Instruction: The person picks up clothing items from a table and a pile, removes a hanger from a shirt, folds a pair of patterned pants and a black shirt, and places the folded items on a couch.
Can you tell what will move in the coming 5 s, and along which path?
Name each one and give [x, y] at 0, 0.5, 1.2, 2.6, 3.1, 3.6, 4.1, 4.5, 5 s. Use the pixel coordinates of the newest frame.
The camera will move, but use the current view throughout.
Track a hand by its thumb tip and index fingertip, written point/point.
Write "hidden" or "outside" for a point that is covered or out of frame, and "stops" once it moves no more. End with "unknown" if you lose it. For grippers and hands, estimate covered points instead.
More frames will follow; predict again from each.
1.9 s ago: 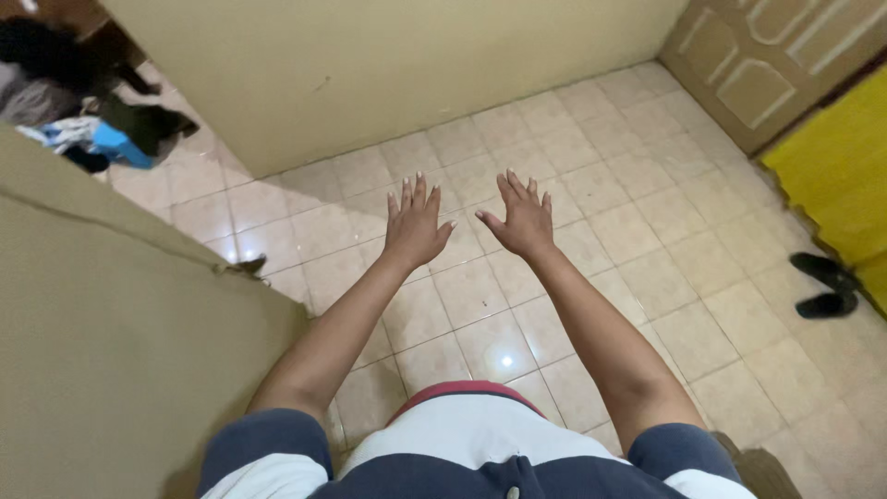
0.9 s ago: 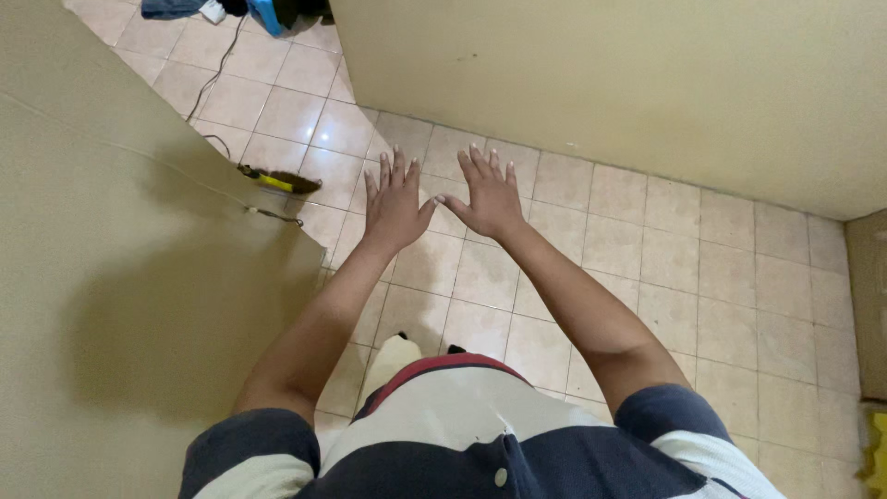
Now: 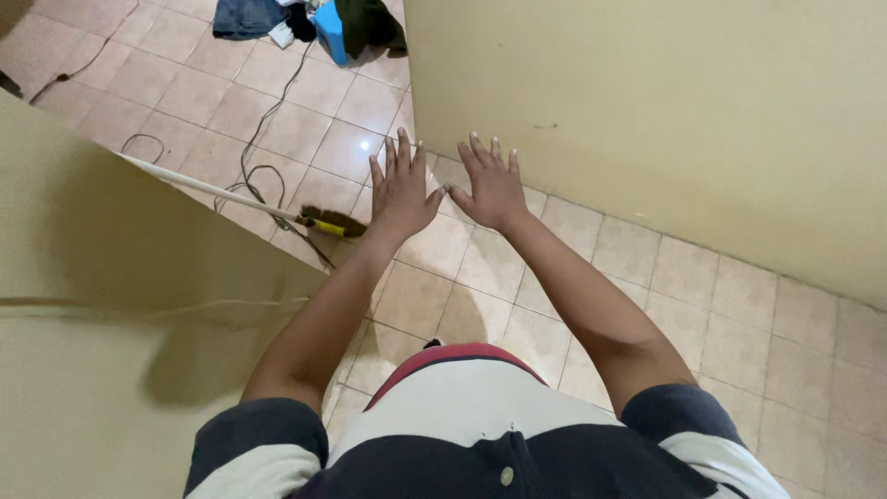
left hand: [444, 190]/[418, 140] [392, 115]/[351, 80] [341, 35]/[297, 15] outside outside outside outside outside outside
right hand: [449, 190]/[464, 142] [391, 110]/[395, 63] [342, 35]/outside outside outside outside outside outside outside

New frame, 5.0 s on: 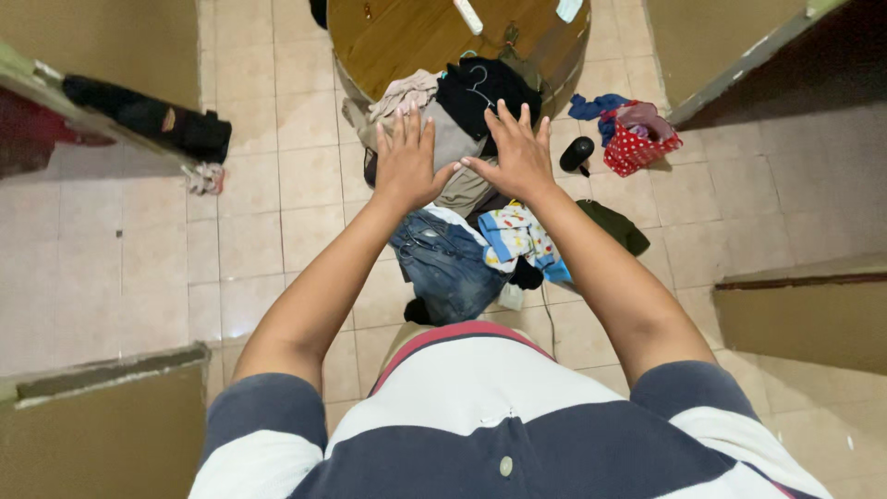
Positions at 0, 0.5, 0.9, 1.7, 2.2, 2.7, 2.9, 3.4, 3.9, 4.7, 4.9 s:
left hand: [459, 164]/[427, 115] [423, 162]/[413, 110] [391, 199]/[391, 141] [269, 114]/[288, 59] [275, 32]/outside outside outside outside outside [430, 15]/[443, 5] [443, 46]/[456, 36]
right hand: [464, 165]/[490, 110] [427, 164]/[468, 122] [397, 202]/[444, 168] [269, 117]/[327, 101] [280, 34]/[333, 7] outside outside outside outside [459, 55]/[484, 52] [461, 71]/[484, 66]

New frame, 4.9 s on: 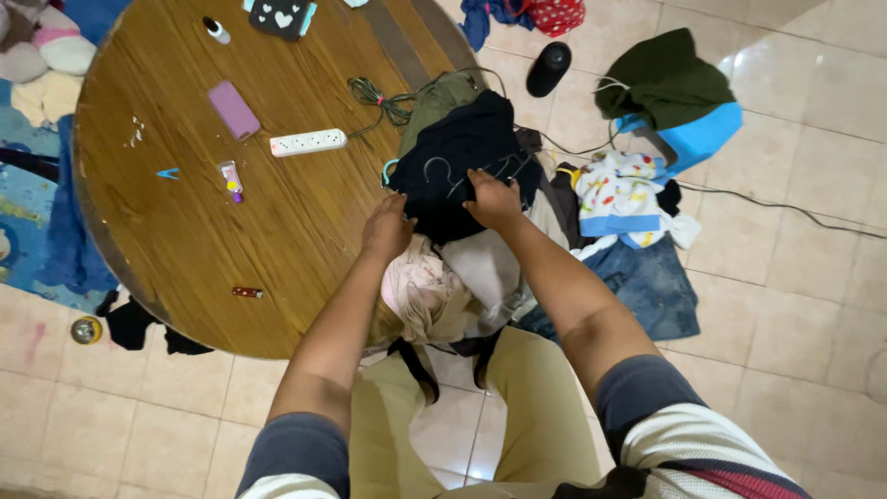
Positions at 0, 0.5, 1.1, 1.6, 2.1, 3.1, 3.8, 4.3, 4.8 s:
black shirt: [457, 164] [460, 162] [459, 147] [458, 204] [441, 204] [386, 239] [273, 320] [292, 379] [283, 379]
black clothes hanger: [474, 176] [482, 186] [528, 152] [638, 115] [527, 230] [519, 370] stops
left hand: [414, 219]/[403, 192] [433, 224]/[425, 199] [445, 202]/[441, 181] [403, 168]/[412, 153] [320, 108]/[344, 97] [271, 206]/[307, 193] [107, 469]/[54, 368] outside outside
right hand: [465, 206]/[470, 168] [454, 205]/[456, 186] [458, 190]/[470, 175] [483, 143]/[519, 127] [542, 227]/[561, 164] [451, 127]/[482, 65] [295, 261]/[286, 269] outside/[341, 494] [390, 408]/[385, 388]

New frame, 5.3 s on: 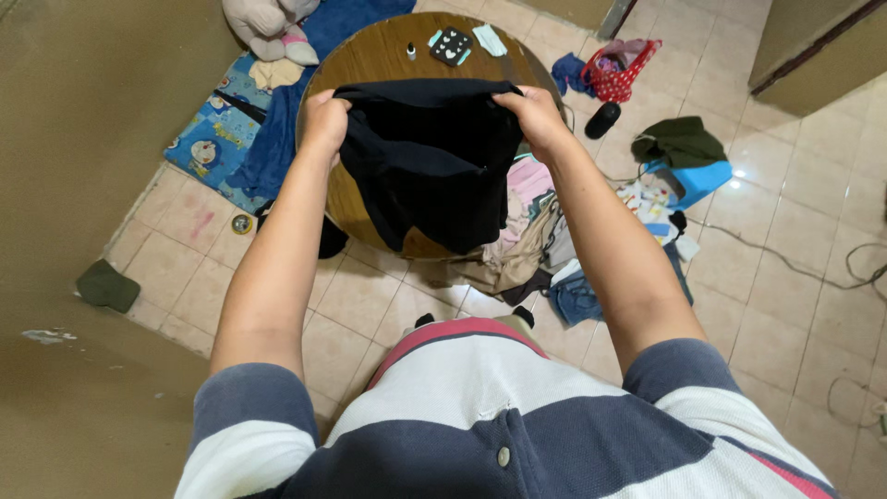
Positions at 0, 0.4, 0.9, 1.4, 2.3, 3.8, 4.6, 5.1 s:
black shirt: [430, 159] [411, 166] [432, 158] [444, 120] [370, 60] [375, 60] [373, 71] [365, 63]
left hand: [348, 100]/[356, 97] [372, 113]/[378, 119] [429, 144]/[425, 101] [418, 57]/[430, 48] [371, 43]/[381, 33] [375, 25]/[387, 10] [375, 34]/[392, 21] [373, 10]/[384, 11]
right hand: [497, 96]/[490, 101] [482, 92]/[474, 103] [431, 62]/[420, 81] [462, 89]/[464, 63] [388, 26]/[392, 17] [395, 21]/[406, 25] [399, 36]/[399, 6] [388, 29]/[391, 6]

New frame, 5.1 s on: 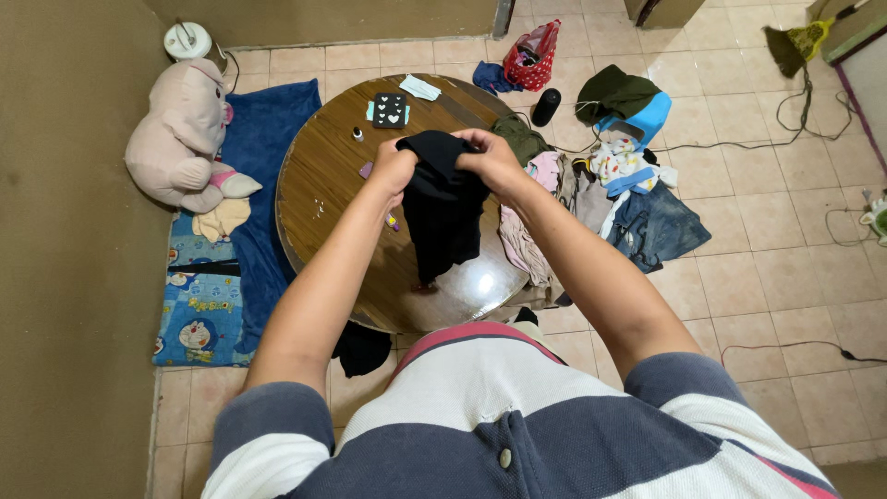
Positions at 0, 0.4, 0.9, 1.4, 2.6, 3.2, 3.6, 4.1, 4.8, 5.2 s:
black shirt: [442, 201] [450, 210] [452, 214] [449, 208] [454, 216] [449, 217] [440, 213] [425, 191] [416, 214] [435, 202]
left hand: [426, 151]/[433, 144] [456, 169]/[454, 166] [440, 162]/[449, 142] [437, 168]/[440, 149] [439, 188]/[440, 161] [446, 181]/[450, 174] [433, 152]/[442, 160] [409, 148]/[387, 158] [441, 174]/[443, 152] [392, 178]/[389, 162]
right hand: [458, 162]/[447, 140] [460, 146]/[481, 141] [484, 156]/[477, 138] [477, 152]/[479, 143] [473, 169]/[473, 143] [464, 181]/[453, 163] [451, 170]/[460, 175] [519, 136]/[525, 149] [447, 186]/[442, 151] [498, 124]/[509, 121]

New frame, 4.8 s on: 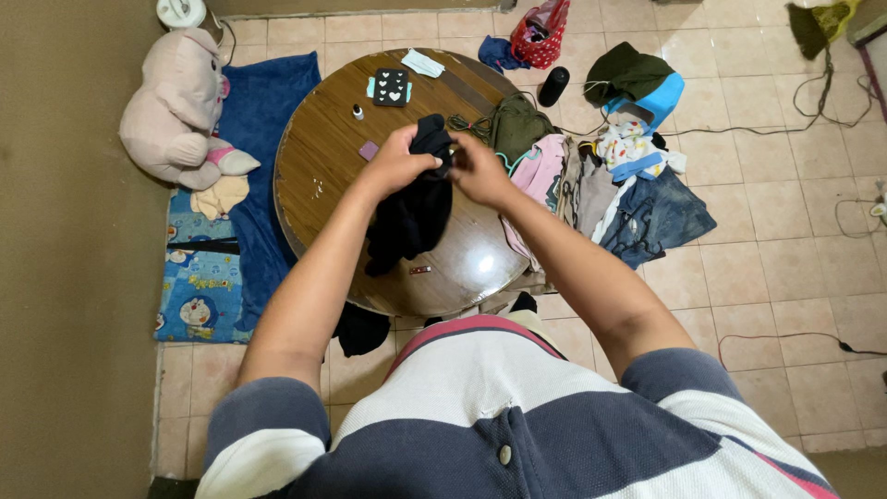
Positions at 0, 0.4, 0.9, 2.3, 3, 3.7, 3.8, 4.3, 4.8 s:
black shirt: [413, 201] [433, 189] [431, 204] [421, 204] [449, 211] [435, 207] [439, 213] [453, 216] [447, 208]
left hand: [440, 160]/[443, 136] [390, 163]/[387, 145] [446, 158]/[451, 144] [394, 146]/[402, 136] [402, 165]/[417, 157] [420, 159]/[435, 149] [441, 162]/[442, 155] [429, 167]/[432, 150] [431, 171]/[428, 149]
right hand: [446, 172]/[442, 136] [501, 108]/[513, 104] [440, 179]/[447, 115] [482, 146]/[467, 120] [453, 178]/[466, 149] [466, 166]/[472, 139] [484, 153]/[478, 129] [478, 162]/[477, 154] [464, 167]/[466, 150]

